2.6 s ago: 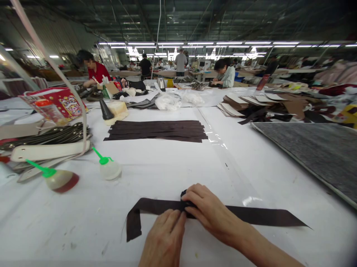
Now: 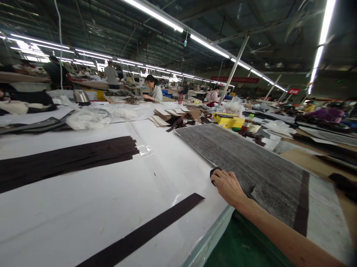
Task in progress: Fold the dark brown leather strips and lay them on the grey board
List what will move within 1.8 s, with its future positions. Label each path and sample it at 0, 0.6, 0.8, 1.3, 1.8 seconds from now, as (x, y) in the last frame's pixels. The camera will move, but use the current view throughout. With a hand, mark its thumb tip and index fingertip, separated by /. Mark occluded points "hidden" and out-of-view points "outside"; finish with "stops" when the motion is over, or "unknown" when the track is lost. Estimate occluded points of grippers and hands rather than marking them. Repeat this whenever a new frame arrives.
dark brown leather strip: (126, 245) (126, 245) (194, 199) (176, 211) (178, 210)
crumpled black cloth: (215, 175) (209, 220) stops
right hand: (215, 180)/(210, 182) (215, 210)/(222, 212) (208, 201)/(215, 206) (201, 190)/(203, 201) (206, 194)/(205, 197)

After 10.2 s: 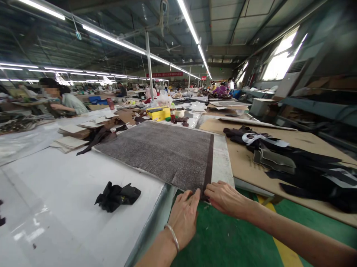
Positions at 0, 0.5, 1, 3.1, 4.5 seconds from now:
left hand: (193, 212)/(201, 190) (191, 209)/(198, 187) (193, 209)/(199, 188) (157, 220)/(157, 202) unknown

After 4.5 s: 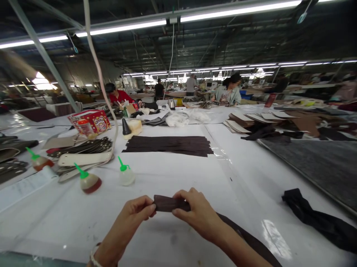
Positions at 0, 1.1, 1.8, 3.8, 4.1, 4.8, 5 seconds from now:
dark brown leather strip: (231, 225) (184, 207) (186, 251) (229, 238) (214, 238) (180, 240) (173, 241)
left hand: (161, 204)/(158, 214) (157, 212)/(154, 209) (137, 209)/(134, 205) (124, 225)/(121, 220) (122, 229)/(119, 224) (103, 234)/(102, 229) (98, 249)/(98, 244)
right hand: (179, 211)/(175, 203) (177, 189)/(177, 189) (182, 245)/(174, 234) unknown

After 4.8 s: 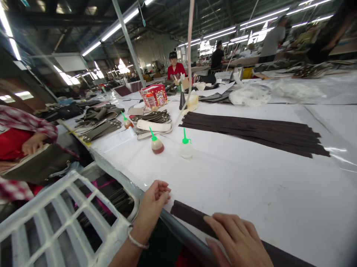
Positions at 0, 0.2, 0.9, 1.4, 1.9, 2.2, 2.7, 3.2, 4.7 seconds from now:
dark brown leather strip: (267, 254) (253, 246) (186, 215) (187, 220) (189, 228) (190, 230) (193, 234) (199, 232) (209, 236)
left hand: (170, 193)/(168, 188) (168, 203)/(167, 198) (170, 216)/(173, 212) (169, 212)/(172, 209) (168, 207)/(174, 212) (168, 209)/(175, 214) (167, 210)/(172, 216) (174, 208)/(181, 212) (174, 203)/(180, 210)

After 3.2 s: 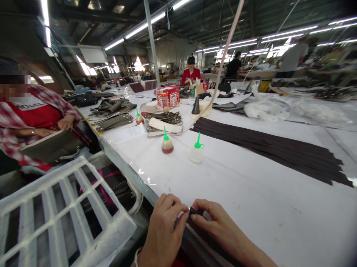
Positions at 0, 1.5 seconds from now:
dark brown leather strip: (209, 239) (220, 245)
right hand: (195, 216)/(193, 221) (196, 218)/(200, 224)

